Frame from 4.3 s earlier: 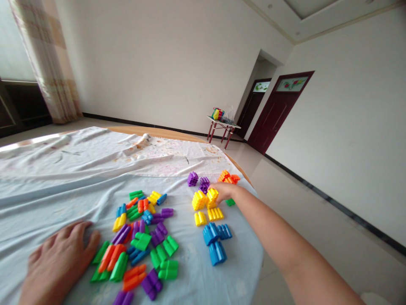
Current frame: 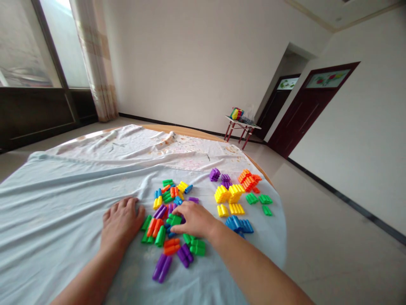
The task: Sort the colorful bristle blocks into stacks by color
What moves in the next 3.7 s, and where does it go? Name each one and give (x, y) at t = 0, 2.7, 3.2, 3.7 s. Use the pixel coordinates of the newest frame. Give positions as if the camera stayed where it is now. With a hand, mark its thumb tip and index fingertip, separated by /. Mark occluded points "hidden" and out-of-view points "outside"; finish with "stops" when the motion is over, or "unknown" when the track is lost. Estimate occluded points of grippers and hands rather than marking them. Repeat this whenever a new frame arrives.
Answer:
green bristle block: (174, 220) (266, 208) stops
right hand: (172, 231)/(172, 217) (263, 210)/(264, 205) (264, 214)/(264, 208) (257, 203)/(253, 198)

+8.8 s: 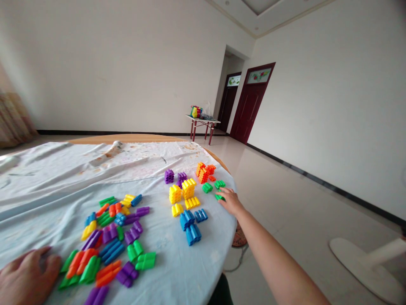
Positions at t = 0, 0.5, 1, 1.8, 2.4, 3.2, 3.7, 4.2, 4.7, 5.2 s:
green bristle block: (135, 251) (135, 251) (135, 251) (134, 255) (144, 240) (174, 206) (229, 191) (226, 193) (226, 194) (225, 196)
right hand: (220, 201)/(215, 194) (220, 200)/(216, 193) (213, 191)/(209, 186) (132, 262)/(122, 256) (139, 251)/(137, 237) (175, 215)/(174, 202) (229, 194)/(228, 189) (228, 195)/(226, 191) (206, 193)/(203, 187) (112, 299)/(118, 272)

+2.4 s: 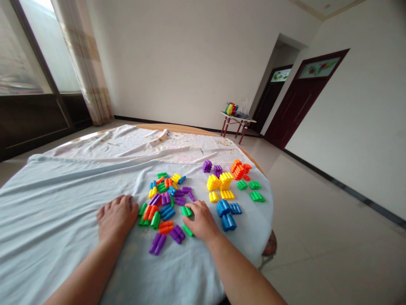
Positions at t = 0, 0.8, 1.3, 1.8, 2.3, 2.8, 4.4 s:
green bristle block: (187, 211) (217, 190) (264, 192) (260, 193) stops
purple bristle block: (178, 234) (178, 234) (178, 234) (178, 234) (178, 234) (176, 233) (187, 208)
right hand: (185, 218)/(184, 207) (219, 198)/(219, 186) (264, 195)/(263, 191) (262, 196)/(260, 192) (247, 187)/(243, 181) (169, 243)/(172, 227) (188, 214)/(185, 204)

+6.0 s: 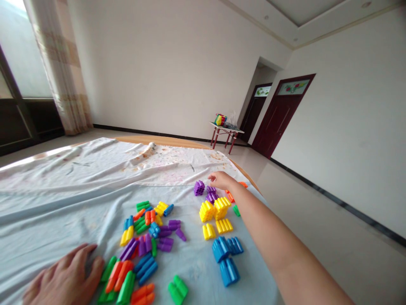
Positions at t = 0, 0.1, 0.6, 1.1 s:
right hand: (212, 187)/(207, 181) (207, 182)/(203, 177) outside/(139, 290) outside

